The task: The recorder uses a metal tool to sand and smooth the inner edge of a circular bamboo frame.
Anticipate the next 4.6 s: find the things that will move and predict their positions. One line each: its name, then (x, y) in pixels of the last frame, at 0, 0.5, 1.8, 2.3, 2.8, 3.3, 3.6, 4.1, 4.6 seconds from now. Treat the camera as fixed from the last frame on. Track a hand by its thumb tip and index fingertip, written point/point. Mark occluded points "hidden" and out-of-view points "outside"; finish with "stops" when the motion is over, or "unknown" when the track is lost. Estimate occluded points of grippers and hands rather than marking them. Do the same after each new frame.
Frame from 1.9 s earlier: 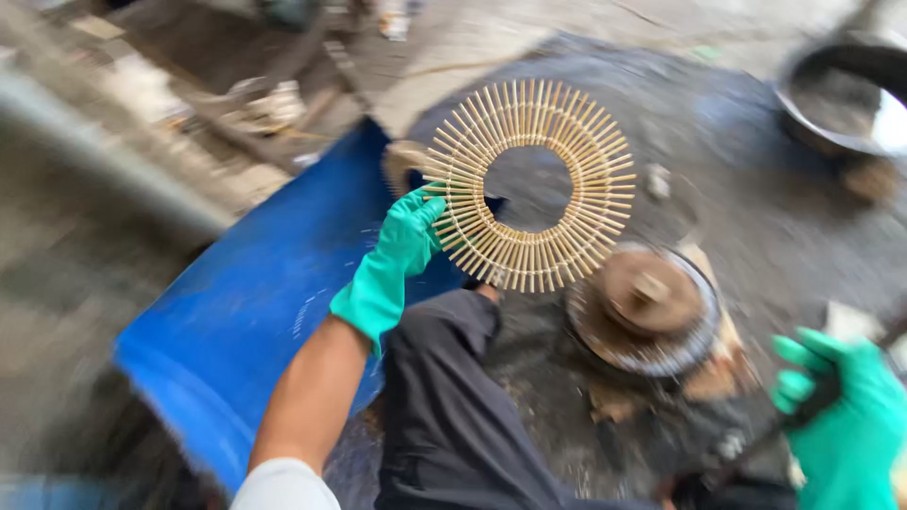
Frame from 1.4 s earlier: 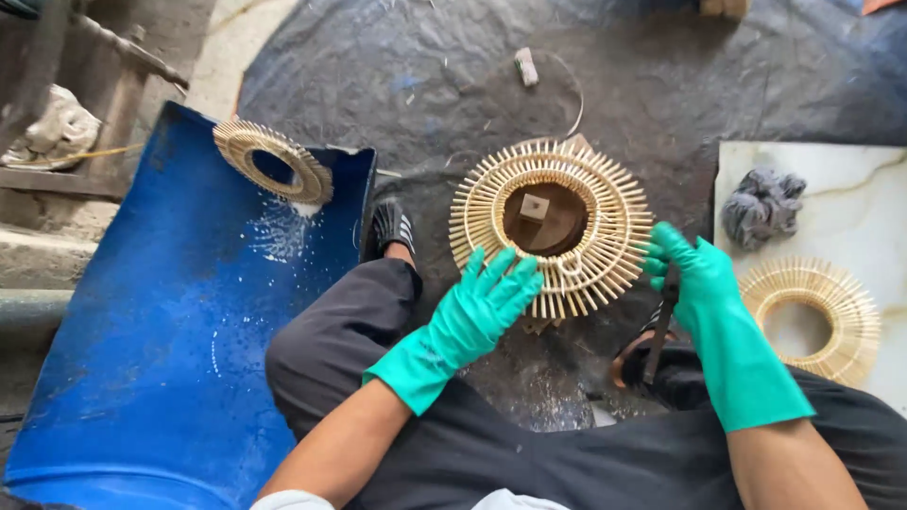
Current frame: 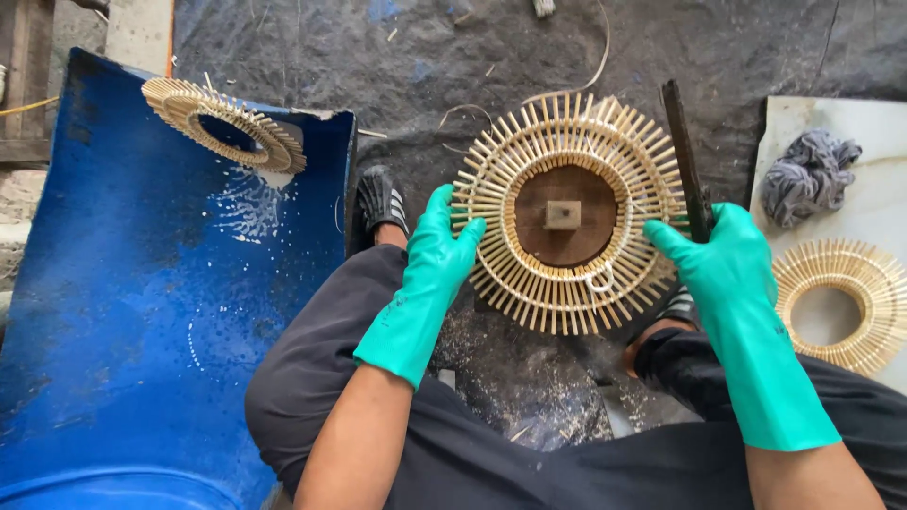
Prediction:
circular spoked bamboo frame: (570, 215) (579, 230) (621, 178) (648, 194) (640, 190) (654, 217) (650, 209) (650, 200) (656, 200)
long flat metal file: (699, 220) (708, 254) outside (677, 499) outside outside (672, 509) outside outside
left hand: (480, 220)/(457, 185) (483, 261)/(516, 232) (482, 245)/(479, 209) (499, 251)/(493, 213) (501, 254)/(494, 215) (503, 272)/(499, 228) (500, 265)/(498, 226) (504, 263)/(495, 225) (494, 263)/(487, 223)
right hand: (652, 229)/(687, 229) (683, 223)/(682, 229) outside/(642, 396) (664, 475)/(638, 372) (697, 501)/(677, 381) outside/(635, 412) (661, 486)/(641, 380) (662, 497)/(635, 390) outside/(626, 413)

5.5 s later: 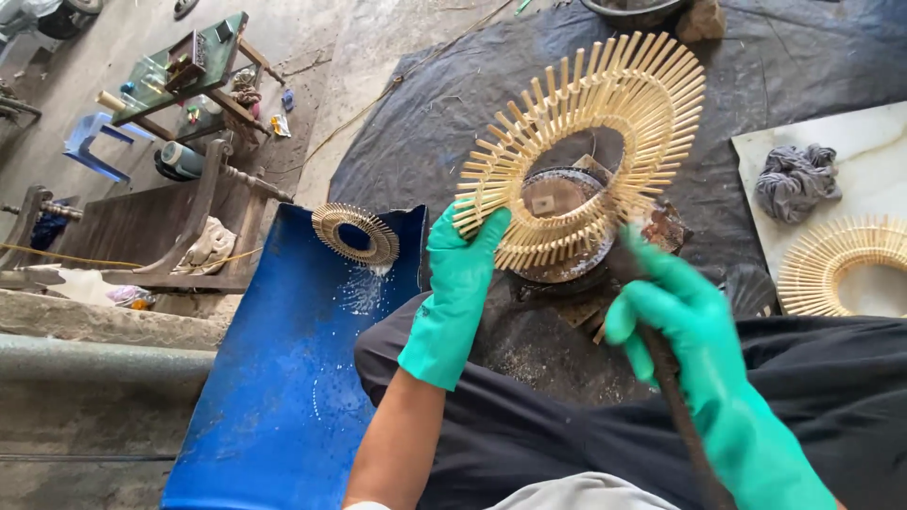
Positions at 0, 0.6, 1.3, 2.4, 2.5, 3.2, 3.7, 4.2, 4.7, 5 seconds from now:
circular spoked bamboo frame: (578, 153) (585, 154) (590, 154) (576, 139) (589, 142) (614, 156) (582, 151) (603, 153) (593, 160) (602, 157)
long flat metal file: (660, 357) (659, 345) (658, 331) (652, 328) (648, 345) (663, 344) (664, 336) (681, 345) (672, 362) (672, 344)
left hand: (504, 218)/(496, 198) (502, 218)/(493, 197) (510, 214)/(496, 189) (502, 217)/(489, 192) (507, 220)/(494, 197) (523, 232)/(505, 200) (505, 221)/(494, 198) (519, 229)/(501, 205) (508, 223)/(501, 197) (516, 231)/(495, 205)
right hand: (645, 285)/(633, 237) (621, 314)/(593, 275) (633, 295)/(610, 253) (644, 293)/(627, 244) (622, 305)/(597, 263) (632, 304)/(603, 261) (638, 301)/(614, 253) (641, 295)/(616, 261) (623, 311)/(600, 277) (644, 297)/(611, 257)

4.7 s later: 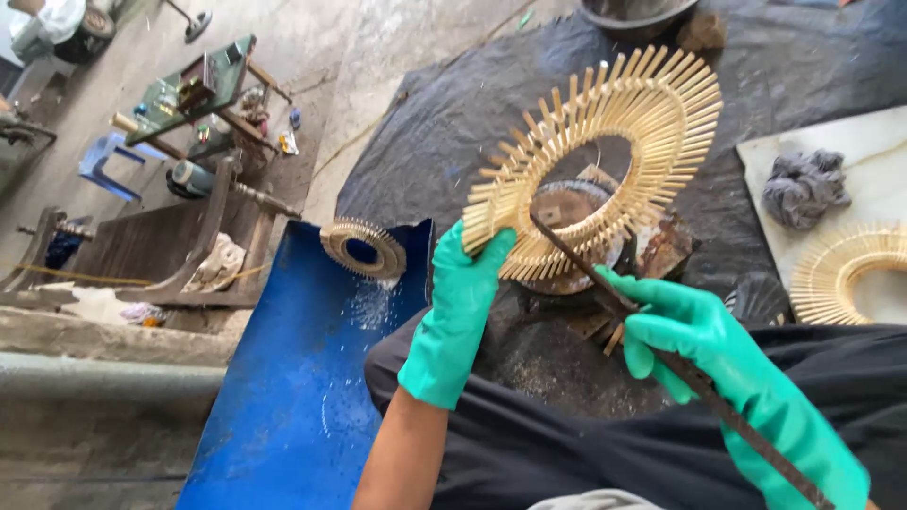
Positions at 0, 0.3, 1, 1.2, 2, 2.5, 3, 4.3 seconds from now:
circular spoked bamboo frame: (592, 164) (601, 162) (611, 162) (604, 157) (618, 172) (583, 162) (602, 179) (539, 192)
long flat metal file: (680, 366) (680, 349) (677, 354) (680, 349) (671, 355) (658, 372) (649, 355) (694, 226)
left hand: (510, 230)/(502, 204) (518, 238)/(496, 213) (518, 236)/(505, 208) (525, 243)/(514, 219) (531, 252)/(506, 211) (501, 238)/(486, 218) (516, 243)/(499, 221) (473, 245)/(471, 220)
right hand: (628, 316)/(603, 281) (649, 301)/(614, 261) (631, 316)/(609, 274) (655, 301)/(619, 261) (647, 313)/(616, 273) (626, 328)/(603, 280) (642, 311)/(615, 270) (730, 203)/(689, 204)

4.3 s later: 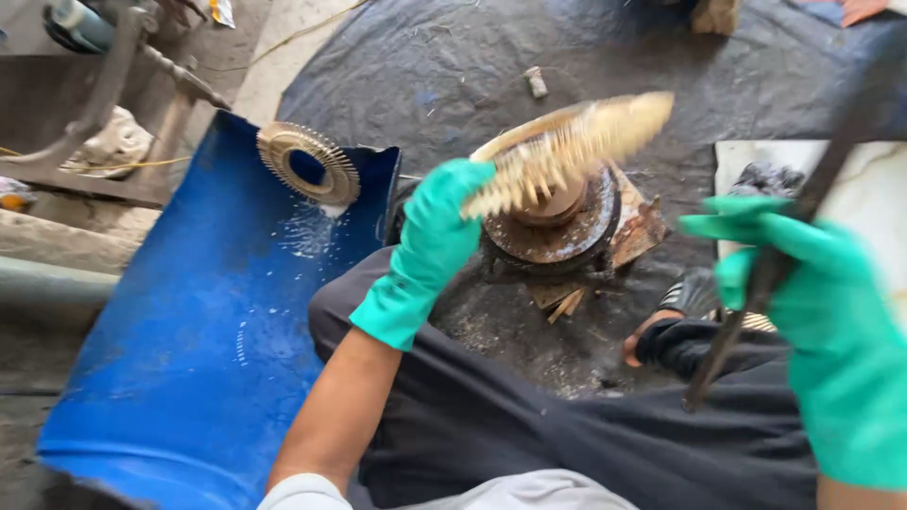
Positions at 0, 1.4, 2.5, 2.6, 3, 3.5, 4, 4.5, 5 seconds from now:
circular spoked bamboo frame: (567, 153) (555, 203) (567, 202) (564, 206) (553, 203) (557, 214) (555, 236) (550, 219) (546, 199)
long flat metal file: (777, 255) (675, 191) (624, 170) stops
round turntable with wooden hub: (550, 203) (550, 203) (562, 185) (559, 192) (546, 188) (553, 198) (542, 188) stops
left hand: (474, 197)/(480, 169) (561, 243)/(553, 179) (574, 228)/(573, 171) (579, 247)/(576, 178) (558, 241)/(566, 175) (564, 245)/(571, 184) (538, 206)/(538, 204) (537, 180)/(536, 180) (492, 168)/(488, 169)
right hand: (777, 218)/(725, 205) (670, 217)/(673, 228) (649, 198)/(667, 193) (625, 213)/(636, 210) (601, 220)/(633, 197) (611, 222)/(640, 193) (566, 200)/(589, 199) (560, 190)/(584, 196) (608, 126)/(616, 140)

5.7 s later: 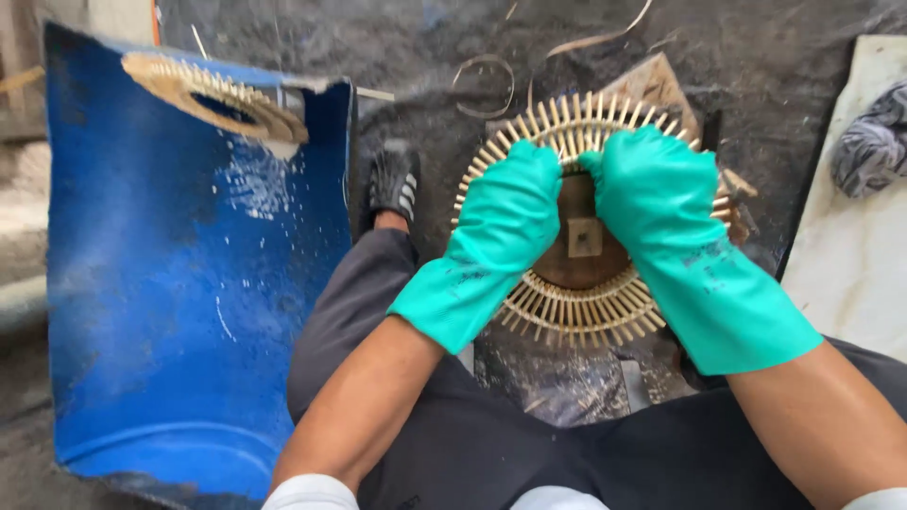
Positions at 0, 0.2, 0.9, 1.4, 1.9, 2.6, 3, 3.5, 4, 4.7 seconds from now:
circular spoked bamboo frame: (590, 221) (582, 215) (593, 192) (589, 189) (577, 203) stops
long flat metal file: (700, 238) (698, 236) (693, 229) (744, 218) (756, 460) (693, 415) (687, 420) (707, 433) (704, 424) (704, 440)
round turntable with wooden hub: (584, 237) (584, 237) (593, 196) (594, 193) (583, 216) stops
left hand: (550, 183)/(547, 178) (513, 177)/(517, 158) (571, 254)/(596, 162) (567, 235)/(609, 160) (584, 250)/(608, 148) (558, 246)/(592, 161) (571, 249)/(587, 162) (548, 229)/(602, 171) (587, 243)/(584, 158) (581, 245)/(595, 166)
right hand: (582, 159)/(620, 166) (634, 136)/(666, 135) (680, 227)/(706, 209) (724, 218)/(753, 218) (777, 386)/(817, 325) (706, 368)/(699, 318) (710, 379)/(699, 333) (709, 377)/(687, 329) (729, 371)/(719, 313) (700, 387)/(679, 344)

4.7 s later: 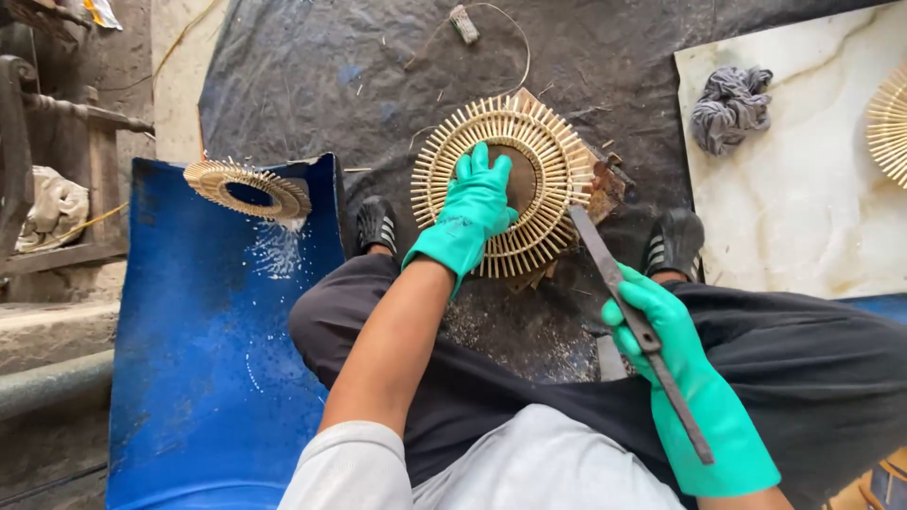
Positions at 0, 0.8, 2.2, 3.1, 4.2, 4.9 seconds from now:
circular spoked bamboo frame: (503, 186) (503, 193) (500, 192) (499, 197) (500, 202) (497, 206)
long flat metal file: (642, 331) (619, 313) (636, 310) (634, 322) (611, 316) (634, 335)
round turntable with wooden hub: (495, 187) (496, 193) (493, 192) (492, 198) (491, 204) (489, 208)
left hand: (514, 219)/(505, 159) (516, 229)/(495, 163) (518, 226)/(507, 168) (513, 237)/(507, 170) (514, 239)/(491, 171) (503, 243)/(492, 178)
right hand: (625, 290)/(607, 269) (602, 266)/(588, 243) (631, 274)/(620, 247) (617, 280)/(603, 255) (594, 276)/(583, 247) (616, 290)/(602, 262)

